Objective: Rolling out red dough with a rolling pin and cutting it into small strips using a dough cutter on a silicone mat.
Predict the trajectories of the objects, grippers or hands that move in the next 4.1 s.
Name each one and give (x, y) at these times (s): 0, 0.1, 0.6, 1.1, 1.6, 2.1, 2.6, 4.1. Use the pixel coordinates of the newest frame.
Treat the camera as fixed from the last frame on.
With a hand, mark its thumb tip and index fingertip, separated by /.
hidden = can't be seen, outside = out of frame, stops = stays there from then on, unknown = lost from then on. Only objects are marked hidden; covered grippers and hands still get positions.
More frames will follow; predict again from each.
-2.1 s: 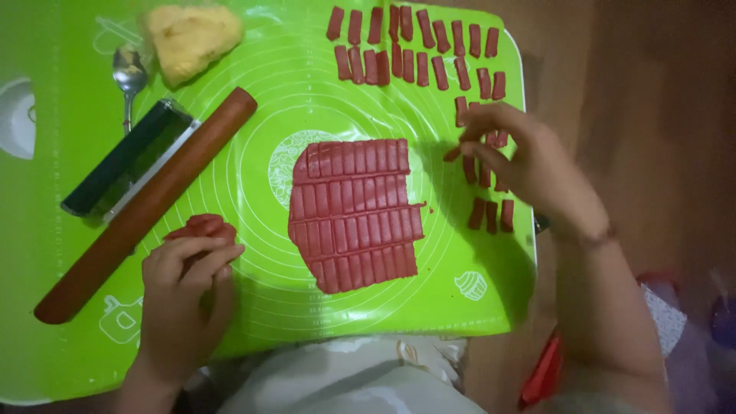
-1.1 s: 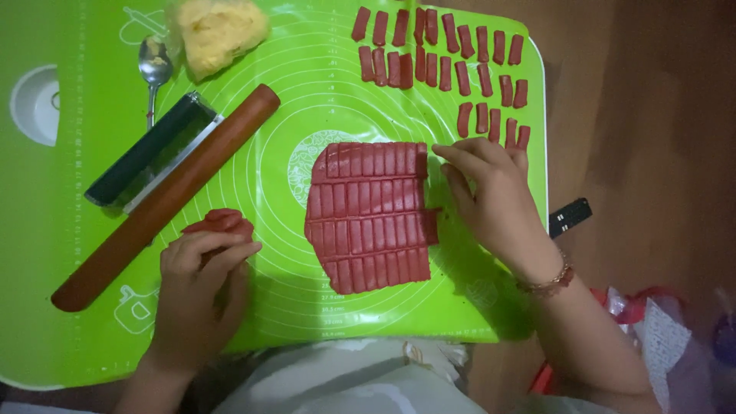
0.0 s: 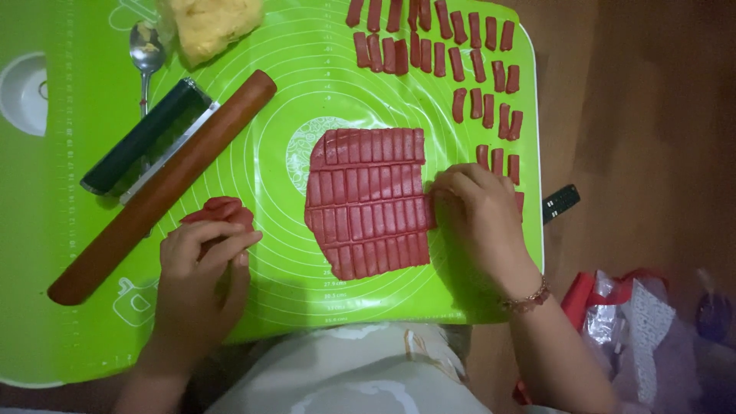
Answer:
red dough strip: (430, 212) (430, 212) (430, 212) (430, 212) (428, 218) (435, 228) (443, 113) (439, 102)
left hand: (238, 257)/(254, 235) (239, 256)/(254, 235) (172, 254)/(163, 229) (179, 256)/(175, 239) (189, 254)/(181, 236) (189, 251)/(185, 239) (195, 255)/(189, 240) (192, 251)/(191, 237)
right hand: (437, 192)/(431, 186) (436, 188)/(429, 184) (226, 236)/(222, 227) (432, 211)/(427, 187) (433, 213)/(428, 208) (451, 236)/(445, 218) (458, 99)/(454, 90) (442, 160)/(438, 140)

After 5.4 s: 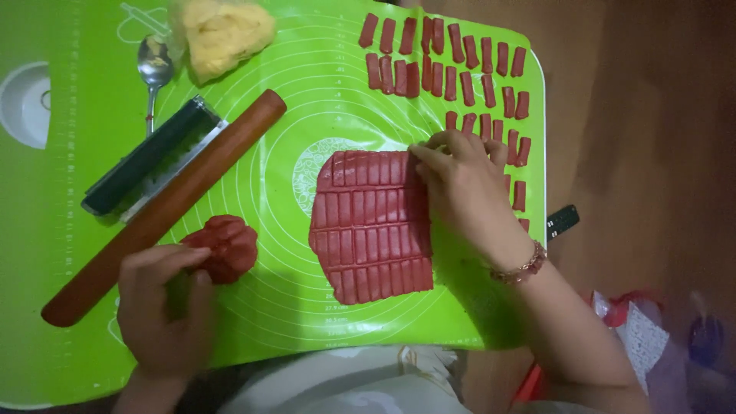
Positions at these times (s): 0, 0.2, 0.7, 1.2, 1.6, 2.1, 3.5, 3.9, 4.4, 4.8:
red dough strip: (412, 169) (416, 168) (426, 187) (495, 233) (483, 219) stops
red dough strip: (427, 274) (427, 274) (427, 274) (427, 274) (427, 274) (427, 274) (423, 270) (425, 268) (437, 270) (369, 296)
left hand: (199, 269)/(201, 256) (200, 270)/(204, 256) (197, 268)/(199, 254) (196, 264)/(200, 253) (198, 265)/(199, 254) (199, 263)/(203, 253) (211, 270)/(214, 260) (210, 268)/(216, 260) (209, 271)/(214, 261) (323, 319)/(331, 270)
right hand: (421, 167)/(413, 150) (419, 167)/(413, 164) (443, 195)/(444, 181) (498, 240)/(490, 228) (500, 227)/(487, 205) (446, 282)/(445, 254) (417, 280)/(442, 255) (418, 276)/(436, 252) (454, 261)/(440, 260) (382, 316)/(380, 285)

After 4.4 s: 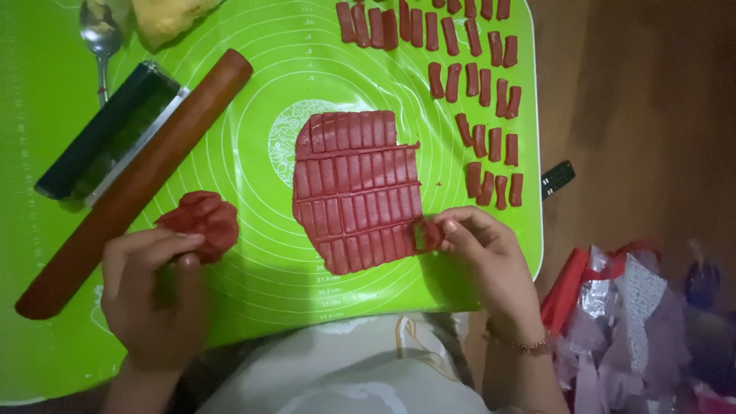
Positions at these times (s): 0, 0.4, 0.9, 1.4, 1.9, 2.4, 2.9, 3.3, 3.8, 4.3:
red dough strip: (430, 235) (361, 265) hidden hidden hidden hidden hidden hidden hidden hidden
red dough strip: (389, 129) (389, 129) (389, 129) (390, 126) (392, 124) (433, 73) (408, 61) stops
red dough strip: (378, 130) (378, 130) (378, 130) (378, 130) (378, 130) (378, 130) (378, 130) (376, 125) (386, 108) (384, 61)
left hand: (188, 252)/(193, 243) (312, 292)/(319, 241) (238, 236)/(225, 215) (247, 247)/(226, 201) (242, 244)/(228, 202) (237, 244)/(226, 201) stops
right hand: (447, 223)/(433, 225) (376, 285)/(372, 253) (437, 213)/(433, 190) (391, 123)/(383, 112) (394, 140)/(388, 118) (427, 68)/(419, 51) (388, 123)/(378, 101) (373, 129)/(374, 120) (400, 118)/(394, 84) (395, 99)/(383, 83)

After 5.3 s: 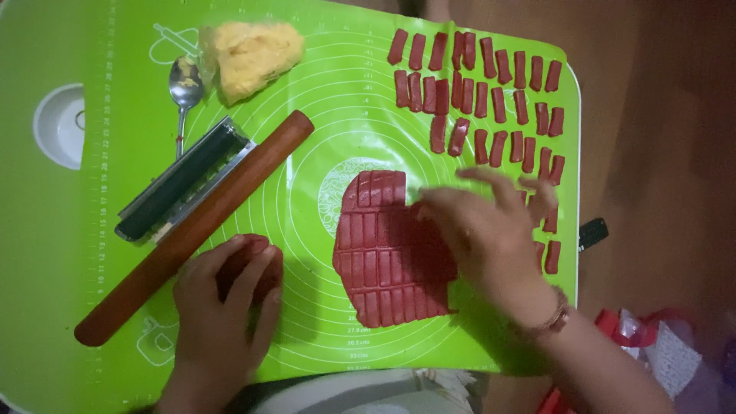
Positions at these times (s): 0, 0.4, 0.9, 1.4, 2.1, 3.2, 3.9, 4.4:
red dough strip: (414, 208) (416, 135) stops
red dough strip: (399, 189) (399, 189) (399, 189) (401, 186) (391, 129) stops
red dough strip: (388, 190) (388, 190) (388, 190) (388, 190) (388, 190) (408, 100) (376, 91) (376, 91)
right hand: (427, 201)/(428, 196) (420, 153)/(418, 144) (398, 194)/(399, 176) (406, 201)/(404, 179) (392, 189)/(385, 163) (401, 100)/(407, 86) (368, 226)/(379, 195) (373, 203)/(372, 187)

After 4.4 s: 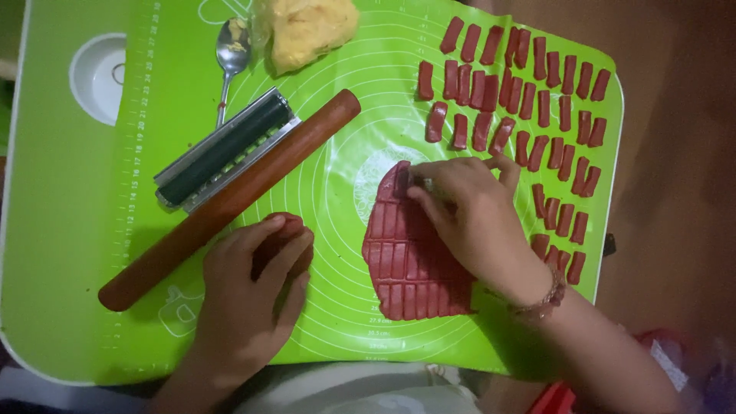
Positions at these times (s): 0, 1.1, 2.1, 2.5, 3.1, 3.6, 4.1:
red dough strip: (407, 182) (418, 37) (418, 37) (418, 37) (418, 37) (418, 37) hidden
red dough strip: (399, 181) (399, 181) (404, 180) (512, 148) (517, 199) stops
left hand: (306, 274)/(309, 234) (305, 278)/(306, 236) (304, 275)/(308, 235) (304, 276)/(308, 236) (305, 271)/(309, 233) (311, 271)/(317, 244) (402, 300)/(435, 278)
right hand: (411, 195)/(413, 179) (468, 27)/(458, 31) (405, 189)/(405, 173) (528, 163)/(536, 138) (532, 245)/(513, 220) (502, 239)/(496, 215) (507, 325)/(513, 308)

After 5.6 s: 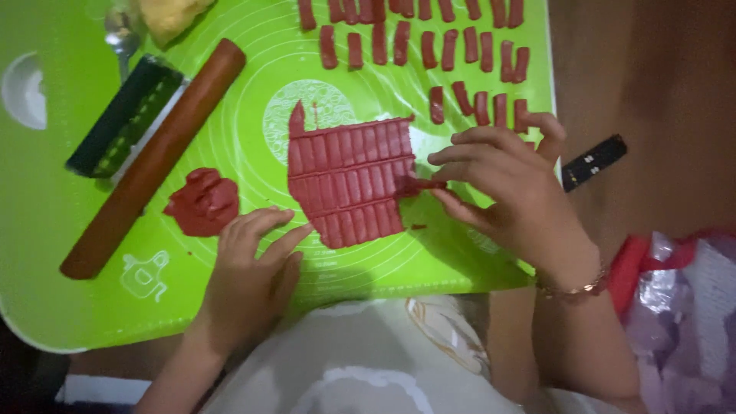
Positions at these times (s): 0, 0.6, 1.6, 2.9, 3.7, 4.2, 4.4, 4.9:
red dough strip: (423, 184) (531, 213) (494, 225) stops
red dough strip: (393, 216) (393, 216) (392, 213) hidden (481, 222) stops
red dough strip: (383, 219) (383, 219) (383, 219) (383, 219) (378, 212) (482, 217) (473, 227) hidden
left hand: (295, 255)/(308, 228) (292, 255)/(303, 224) (288, 249)/(299, 227) (287, 244)/(301, 222) stops
right hand: (435, 196)/(436, 175) (543, 231)/(540, 215) (393, 225)/(391, 208) (440, 252)/(449, 232) (381, 216)/(376, 209) (474, 204)/(480, 193) (474, 254)/(478, 228) (375, 217)/(372, 217)

